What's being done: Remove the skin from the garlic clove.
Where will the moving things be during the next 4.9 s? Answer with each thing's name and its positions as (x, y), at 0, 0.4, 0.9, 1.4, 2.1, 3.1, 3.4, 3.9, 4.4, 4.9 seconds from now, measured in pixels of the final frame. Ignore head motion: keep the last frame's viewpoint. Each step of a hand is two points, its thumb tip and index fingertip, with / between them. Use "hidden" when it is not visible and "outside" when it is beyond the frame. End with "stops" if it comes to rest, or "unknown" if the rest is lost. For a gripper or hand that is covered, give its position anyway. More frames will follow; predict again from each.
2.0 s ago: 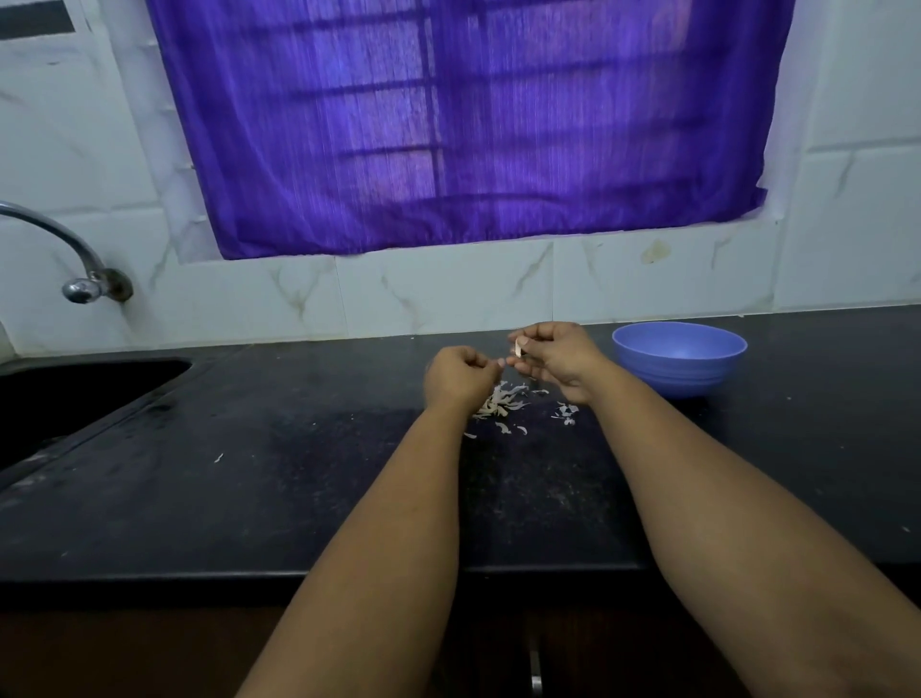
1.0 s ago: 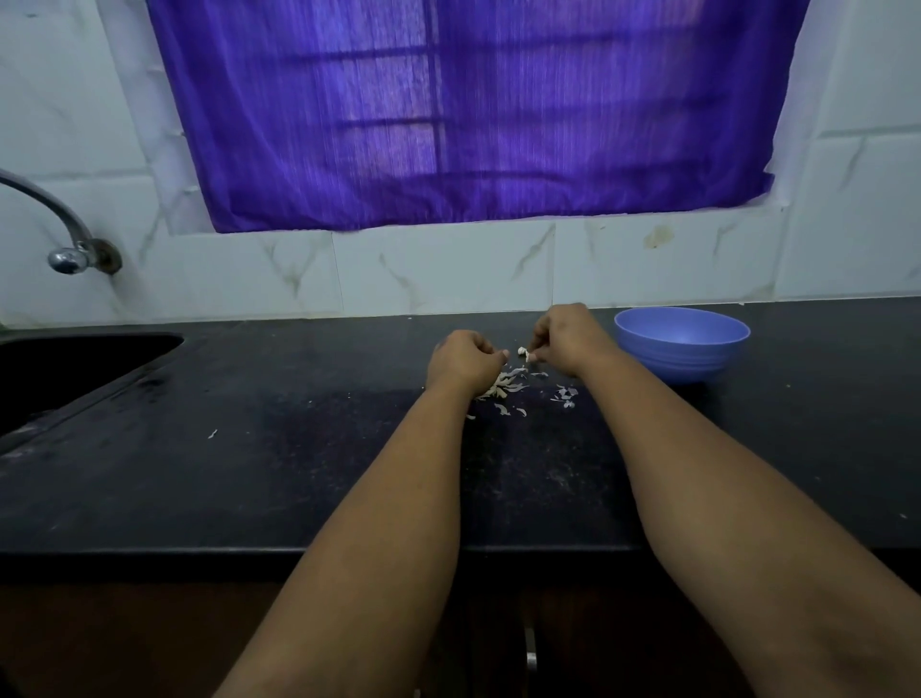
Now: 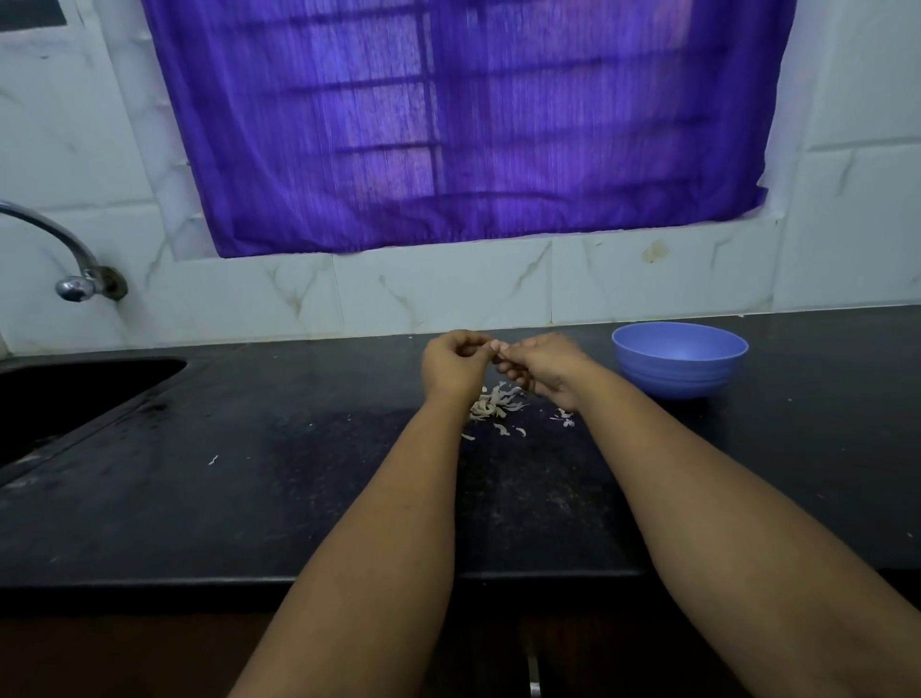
small garlic clove: (497, 350) (499, 337) (497, 339) (502, 344) (491, 333) (475, 320) (496, 330) (509, 349) (508, 345) (505, 336)
left hand: (493, 346)/(493, 344) (495, 337)/(501, 337) (496, 338)/(505, 343) (500, 340)/(507, 344) (490, 331)/(495, 330) (484, 327)/(477, 318) (499, 336)/(498, 330) (511, 351)/(508, 349) (509, 345)/(502, 348) (501, 343)/(505, 342)
right hand: (494, 348)/(495, 365) (502, 335)/(497, 343) (500, 335)/(498, 327) (503, 340)/(508, 332) (503, 334)/(500, 339) (536, 378)/(539, 382) (545, 390)/(527, 384) (512, 355)/(512, 345) (506, 351)/(513, 341) (509, 338)/(511, 340)

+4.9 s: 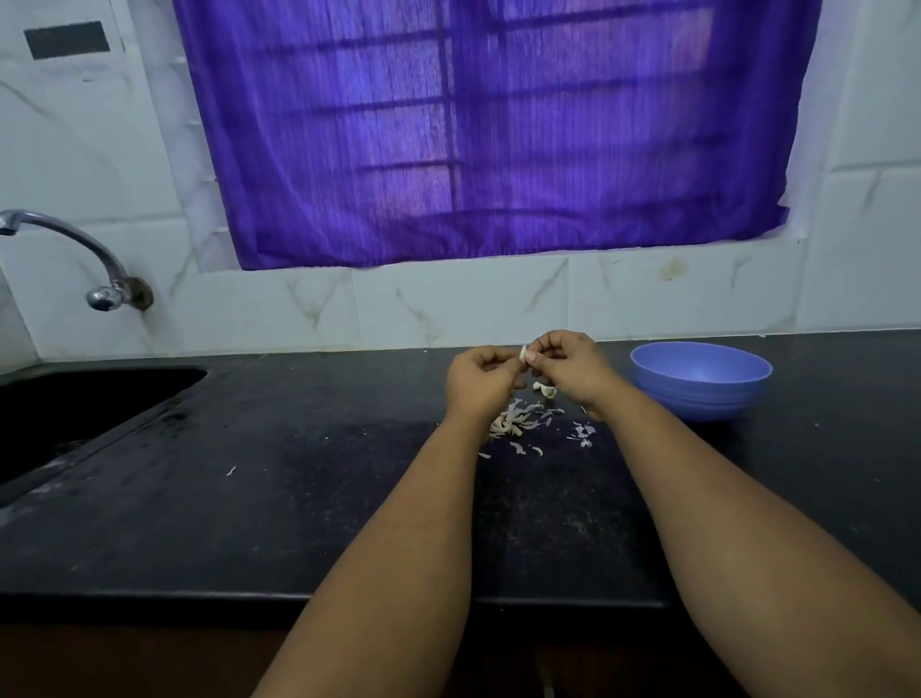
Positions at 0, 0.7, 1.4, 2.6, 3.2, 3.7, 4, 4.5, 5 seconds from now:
left hand: (519, 361)/(522, 360) (518, 358)/(511, 353) (528, 372)/(523, 365) (521, 366)/(512, 355) (526, 383)/(519, 372) (523, 375)/(528, 371) (526, 375)/(526, 374) (518, 365)/(519, 358) (508, 361)/(507, 354)
right hand: (526, 356)/(528, 358) (547, 402)/(542, 389) (520, 362)/(522, 360) (558, 400)/(556, 396) (557, 380)/(534, 383) (526, 373)/(528, 365) (526, 368)/(526, 368) (524, 357)/(523, 360) (554, 374)/(551, 378)

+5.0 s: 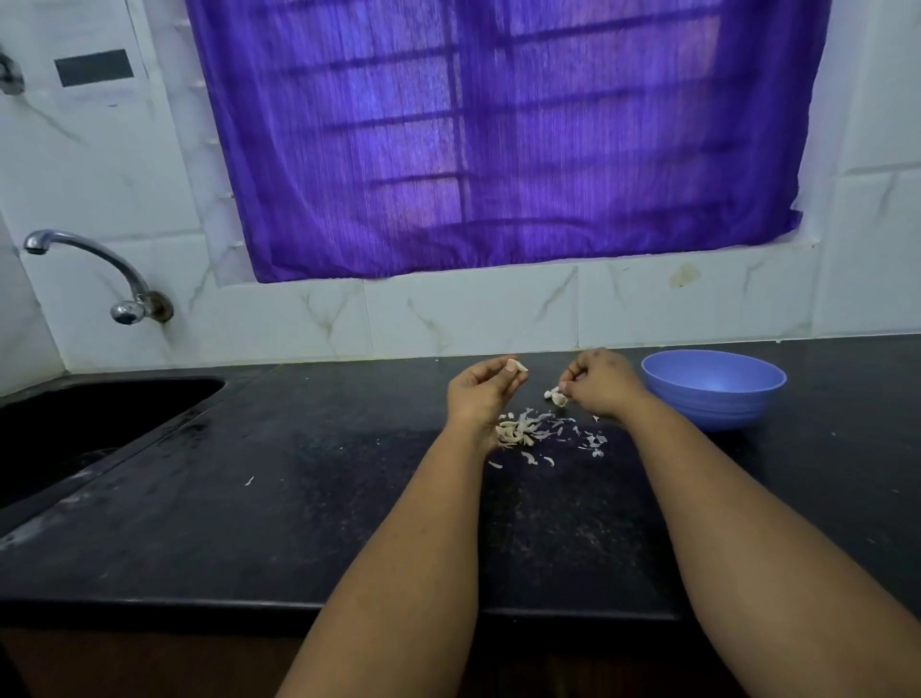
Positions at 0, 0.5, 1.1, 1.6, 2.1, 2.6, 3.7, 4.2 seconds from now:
small garlic clove: (517, 366) (528, 378) (531, 368) (536, 369) (532, 374) (529, 374) (523, 364) (530, 374)
left hand: (518, 371)/(518, 365) (522, 386)/(525, 376) (528, 370)/(528, 369) (532, 369)/(533, 367) (528, 373)/(531, 368) (526, 371)/(528, 366) (529, 372)/(525, 359) (530, 386)/(523, 363)
right hand: (564, 384)/(561, 387) (560, 375)/(545, 378) (535, 378)/(534, 377) (537, 372)/(534, 377) (533, 372)/(535, 383) (535, 371)/(537, 382) (533, 367)/(530, 384) (563, 396)/(563, 396)

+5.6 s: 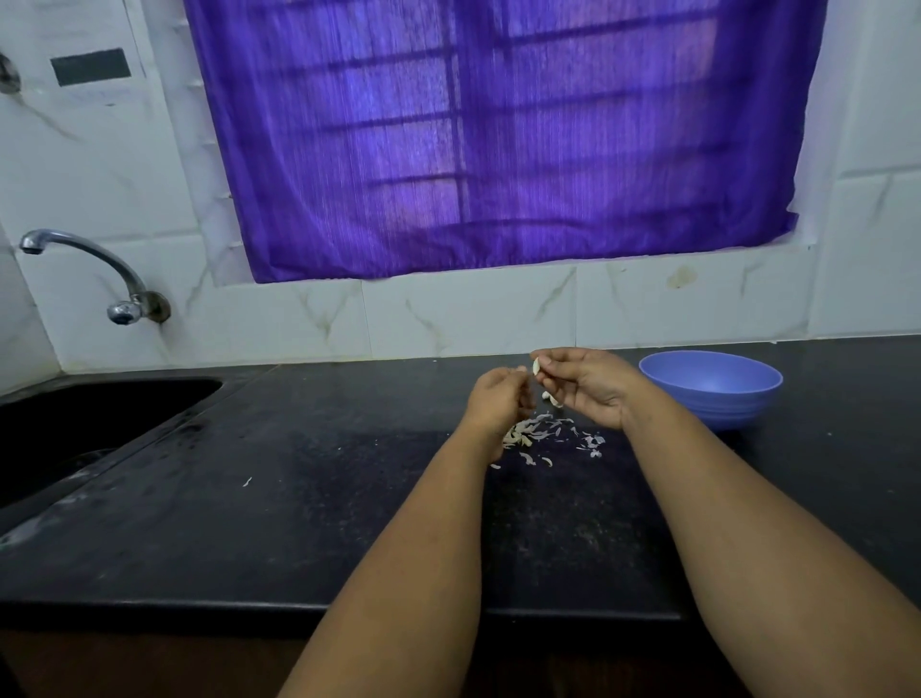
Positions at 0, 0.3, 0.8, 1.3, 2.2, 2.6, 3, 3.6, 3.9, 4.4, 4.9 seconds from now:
left hand: (522, 373)/(531, 388) (527, 394)/(515, 412) (535, 381)/(532, 384) (526, 380)/(530, 394) (528, 362)/(530, 377) (519, 367)/(524, 380) (514, 364)/(522, 370) (535, 420)/(524, 427) (545, 403)/(518, 401) (526, 366)/(522, 371) (516, 372)/(513, 379)
right hand: (539, 365)/(531, 357) (539, 374)/(532, 367) (535, 377)/(533, 368) (530, 383)/(526, 375) (534, 367)/(529, 359) (530, 370)/(525, 360) (531, 364)/(525, 352) (536, 354)/(535, 353) (536, 352)/(535, 356) (530, 352)/(537, 365) (526, 363)/(533, 374)

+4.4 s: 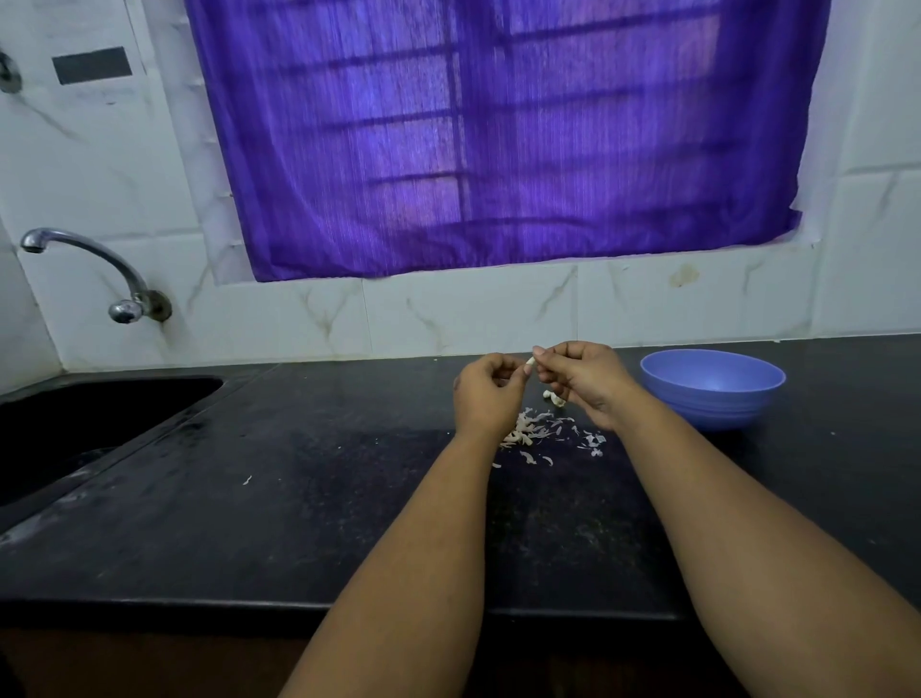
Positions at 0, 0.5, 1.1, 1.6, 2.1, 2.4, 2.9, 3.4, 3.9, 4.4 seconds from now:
left hand: (526, 364)/(523, 369) (516, 370)/(513, 378) (505, 369)/(514, 388) (540, 387)/(522, 370) (524, 372)/(522, 370) (529, 370)/(527, 377) (527, 374)/(526, 386) (530, 380)/(522, 400) (520, 395)/(510, 406) (497, 428)/(494, 419)
right hand: (530, 351)/(537, 363) (526, 361)/(533, 372) (533, 353)/(536, 364) (534, 355)/(543, 369) (537, 354)/(533, 367) (529, 364)/(534, 369) (530, 366)/(530, 368) (544, 370)/(544, 369) (709, 352)/(697, 353) (528, 426)/(506, 416)

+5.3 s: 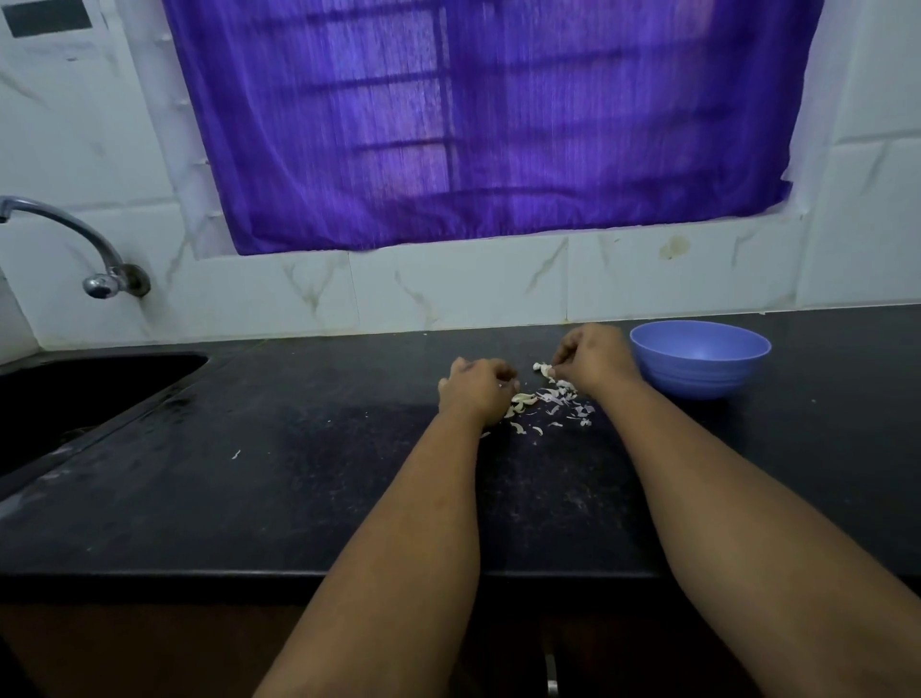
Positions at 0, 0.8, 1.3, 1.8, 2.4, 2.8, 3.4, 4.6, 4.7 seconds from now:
small garlic clove: hidden (524, 388) (517, 365) (520, 354) (517, 354) hidden hidden (512, 340) (511, 340)
left hand: (517, 376)/(512, 371) (523, 380)/(511, 382) (521, 367)/(510, 369) (516, 354)/(514, 354) (513, 352)/(513, 359) (487, 350)/(483, 354) (486, 351)/(485, 359) (501, 336)/(502, 335) (499, 337)/(502, 336)
right hand: (555, 370)/(555, 367) (589, 383)/(581, 381) (550, 351)/(544, 341) (523, 358)/(524, 346) (517, 355)/(522, 353) (515, 341)/(517, 346) (532, 374)/(527, 377) (509, 340)/(516, 343) (509, 338)/(514, 346)

